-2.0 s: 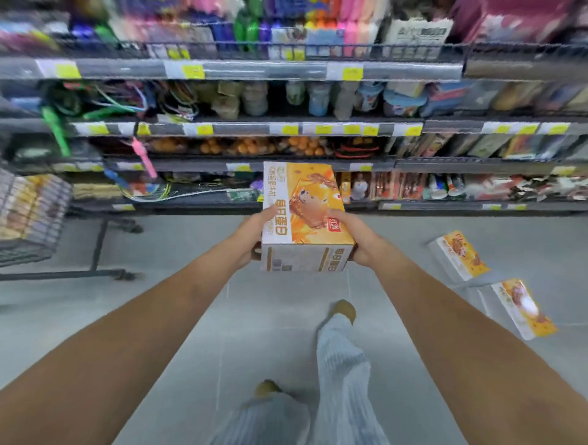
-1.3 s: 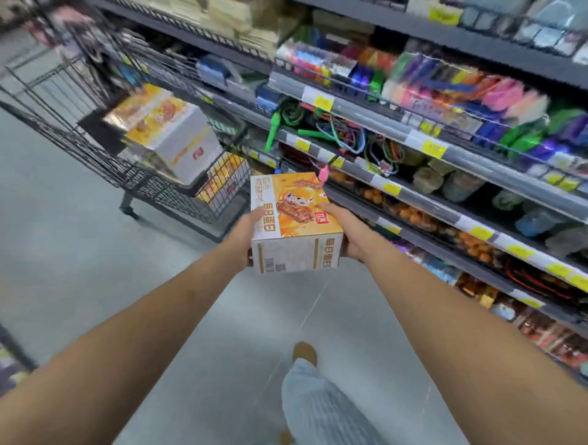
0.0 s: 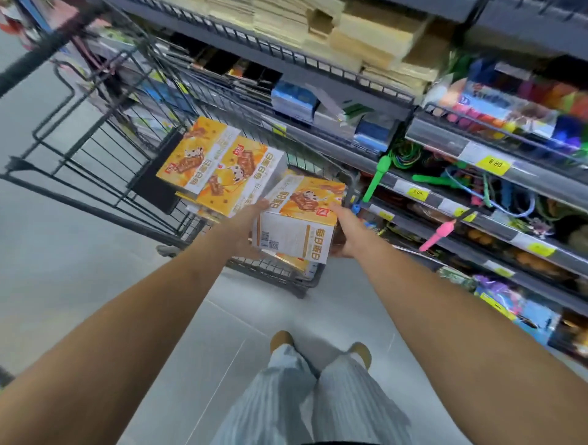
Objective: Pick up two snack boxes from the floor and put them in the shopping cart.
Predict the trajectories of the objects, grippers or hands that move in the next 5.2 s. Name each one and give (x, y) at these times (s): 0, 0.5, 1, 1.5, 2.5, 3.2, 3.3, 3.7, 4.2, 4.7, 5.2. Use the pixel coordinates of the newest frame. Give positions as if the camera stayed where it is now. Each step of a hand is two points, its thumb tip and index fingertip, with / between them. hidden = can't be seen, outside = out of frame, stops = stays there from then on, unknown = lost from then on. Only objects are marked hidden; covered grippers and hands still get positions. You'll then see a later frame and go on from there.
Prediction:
left hand: (275, 205)/(274, 221) (275, 217)/(272, 229) (275, 208)/(285, 221) (325, 205)/(326, 213) outside outside outside outside outside outside outside
right hand: (326, 204)/(323, 220) (310, 217)/(312, 222) (302, 219)/(305, 226) (361, 221)/(358, 222) outside outside outside outside outside outside outside

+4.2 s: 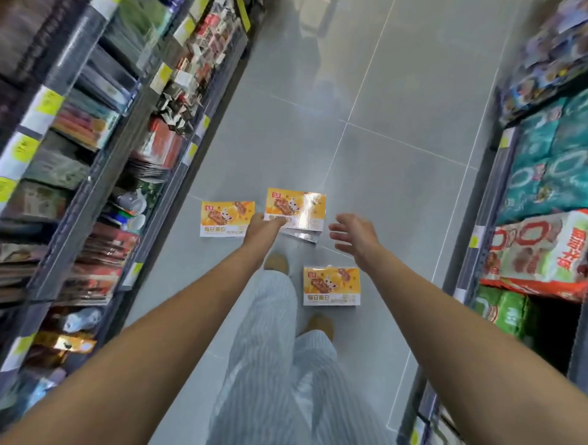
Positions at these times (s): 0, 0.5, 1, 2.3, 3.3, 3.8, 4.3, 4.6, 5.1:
yellow and white snack box: (295, 209) (295, 209) (296, 209) (238, 219) hidden hidden hidden hidden outside
left hand: (284, 216)/(266, 211) (280, 200)/(272, 200) (284, 210)/(265, 206) (194, 245)/(186, 233) outside outside unknown
right hand: (337, 218)/(333, 219) (312, 201)/(317, 203) (308, 214)/(320, 218) (292, 206)/(295, 204) outside outside unknown

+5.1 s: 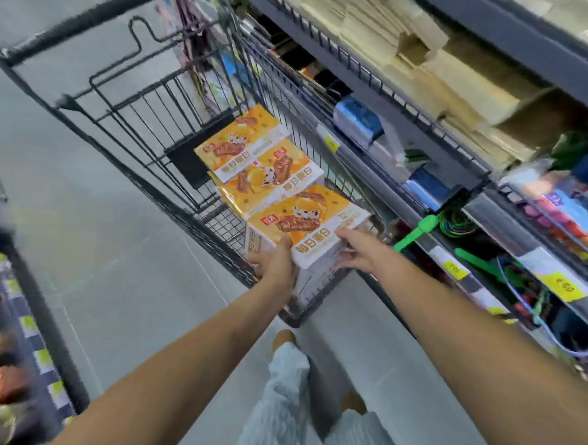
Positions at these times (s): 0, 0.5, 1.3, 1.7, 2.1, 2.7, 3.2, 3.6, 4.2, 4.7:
left hand: (288, 233)/(260, 247) (297, 224)/(296, 237) outside outside unknown
right hand: (333, 234)/(337, 236) (341, 230)/(342, 234) outside outside outside unknown

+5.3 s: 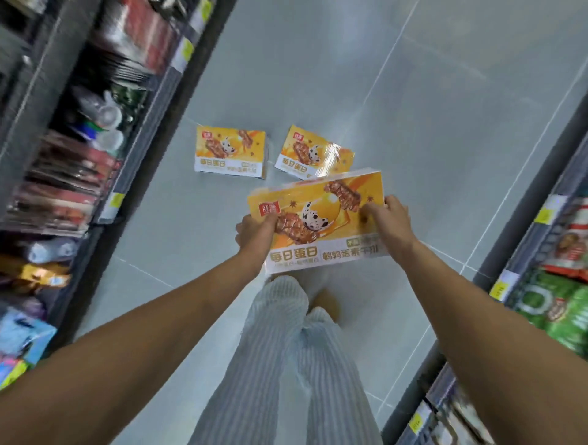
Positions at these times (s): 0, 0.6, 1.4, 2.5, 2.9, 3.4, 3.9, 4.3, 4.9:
yellow and white snack box: (319, 221) (132, 326) outside outside outside outside outside outside outside
left hand: (274, 210)/(262, 220) outside outside outside outside outside outside outside outside
right hand: (363, 208)/(366, 207) (84, 339)/(142, 290) unknown

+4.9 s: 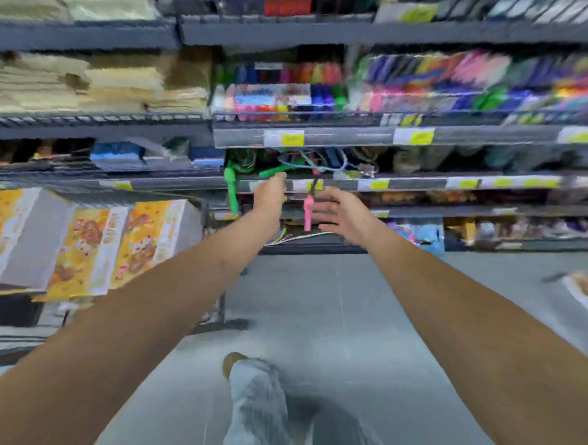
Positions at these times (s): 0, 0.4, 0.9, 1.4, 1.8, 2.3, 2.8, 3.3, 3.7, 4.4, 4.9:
yellow and white snack box: (577, 289) (577, 289) (577, 289) (577, 289) (577, 289) (577, 289) (577, 289) outside outside outside outside
left hand: (282, 175)/(290, 184) (544, 235)/(531, 242) outside outside outside outside outside outside/(573, 281) outside/(579, 280) outside outside
right hand: (323, 190)/(314, 198) (572, 258)/(555, 263) outside outside outside outside outside outside outside outside outside

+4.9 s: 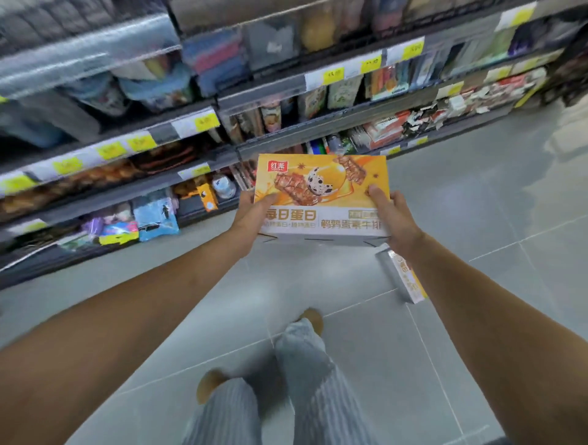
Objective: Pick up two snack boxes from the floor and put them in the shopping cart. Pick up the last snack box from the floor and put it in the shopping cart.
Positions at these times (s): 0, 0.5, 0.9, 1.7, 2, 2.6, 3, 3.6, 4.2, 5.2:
yellow and white snack box: (322, 197) (52, 282) outside outside outside outside outside outside outside hidden
left hand: (277, 193)/(266, 195) outside outside outside outside outside outside outside outside (121, 404)/(141, 396)
right hand: (368, 187)/(375, 196) (21, 269)/(79, 260) outside outside outside outside outside outside outside outside

